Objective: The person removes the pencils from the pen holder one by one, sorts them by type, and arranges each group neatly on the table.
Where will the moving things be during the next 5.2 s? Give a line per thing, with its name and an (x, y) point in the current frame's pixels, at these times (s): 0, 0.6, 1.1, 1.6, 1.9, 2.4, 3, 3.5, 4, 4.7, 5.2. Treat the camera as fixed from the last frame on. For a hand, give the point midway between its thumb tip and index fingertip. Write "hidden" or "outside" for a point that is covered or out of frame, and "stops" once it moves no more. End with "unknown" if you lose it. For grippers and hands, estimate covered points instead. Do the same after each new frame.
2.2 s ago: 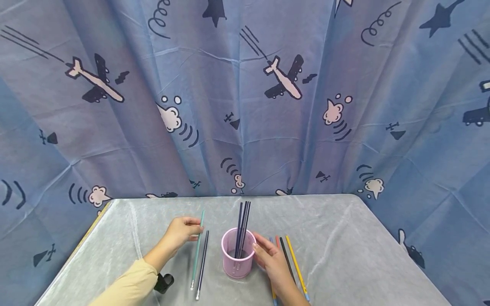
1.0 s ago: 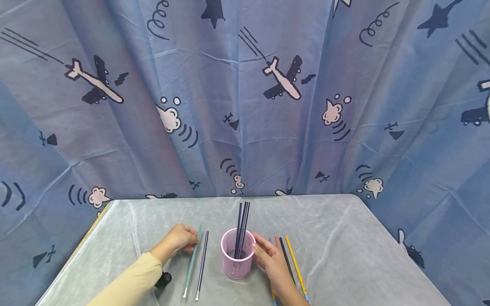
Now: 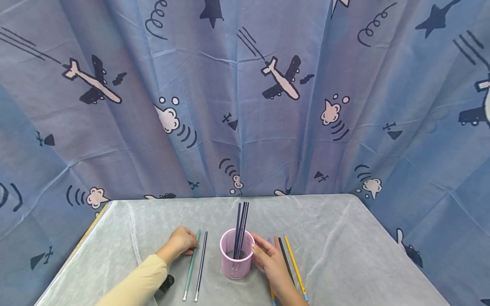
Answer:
dark blue striped pencil: (237, 233) (237, 233) (237, 233) (237, 233) (237, 233) (237, 233) (238, 234) (236, 233) (234, 228) (228, 220) (212, 215)
left hand: (205, 243) (204, 243) (210, 227) (227, 221) (234, 218) (242, 216) (247, 216) (247, 215) (243, 207) (233, 197) (214, 192)

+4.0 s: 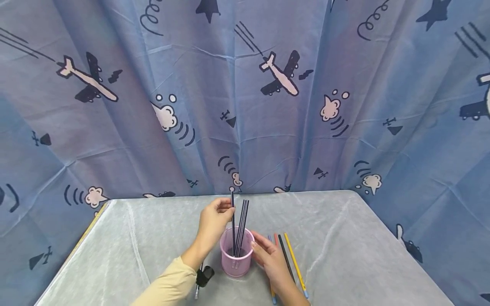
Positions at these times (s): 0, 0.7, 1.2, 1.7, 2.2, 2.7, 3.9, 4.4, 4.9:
dark blue striped pencil: (234, 226) (228, 219) (211, 213) (193, 223) (187, 232) (184, 243) (183, 261) stops
left hand: (242, 205) (232, 195) (213, 190) (197, 198) (195, 207) (196, 217) (199, 237) (200, 240) (197, 241)

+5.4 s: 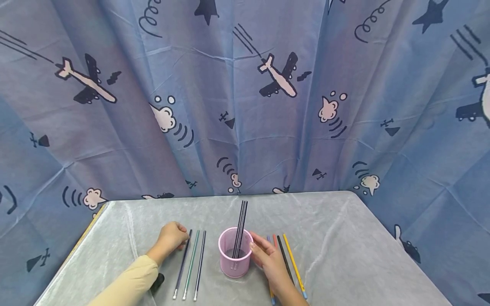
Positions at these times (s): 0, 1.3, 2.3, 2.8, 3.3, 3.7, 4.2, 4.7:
dark blue striped pencil: (238, 230) (238, 230) (238, 230) (238, 232) (238, 231) (235, 227) (232, 221) (222, 213)
left hand: (195, 236) (240, 214) (251, 214) (251, 215) (250, 213) (247, 208) (242, 200) (230, 192)

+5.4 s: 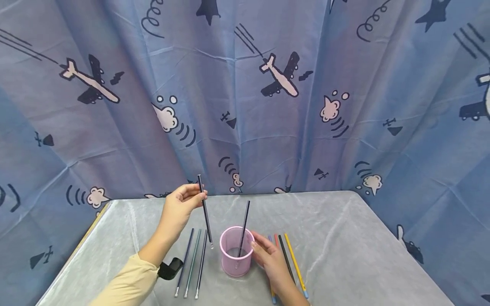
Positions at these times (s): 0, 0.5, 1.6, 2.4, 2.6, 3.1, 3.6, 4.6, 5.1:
dark blue striped pencil: (205, 212) (195, 221) (182, 243) (176, 256) (176, 256) (177, 260) (176, 261) (179, 250) (179, 250)
left hand: (214, 191) (206, 199) (198, 218) (195, 233) (194, 233) (194, 237) (193, 240) (200, 222) (226, 215)

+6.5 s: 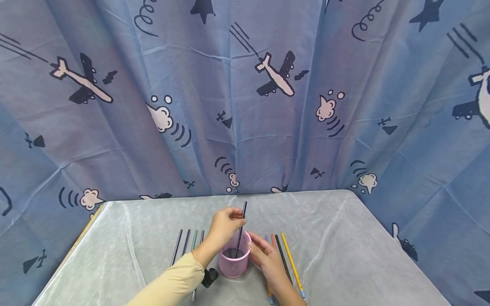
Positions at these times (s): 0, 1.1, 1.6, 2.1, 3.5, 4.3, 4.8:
dark blue striped pencil: (240, 231) (230, 218) (219, 213) (207, 211) (175, 231) (164, 253) (164, 260)
left hand: (253, 216) (241, 197) (225, 192) (214, 189) (188, 208) (181, 229) (181, 237)

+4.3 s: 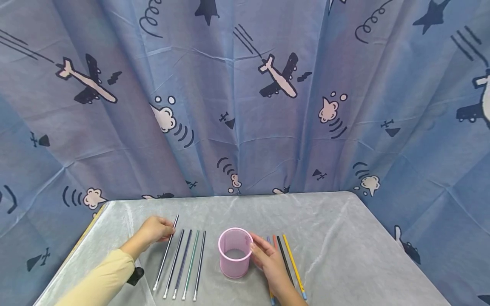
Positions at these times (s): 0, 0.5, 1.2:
left hand: (183, 229) (183, 237) (180, 242)

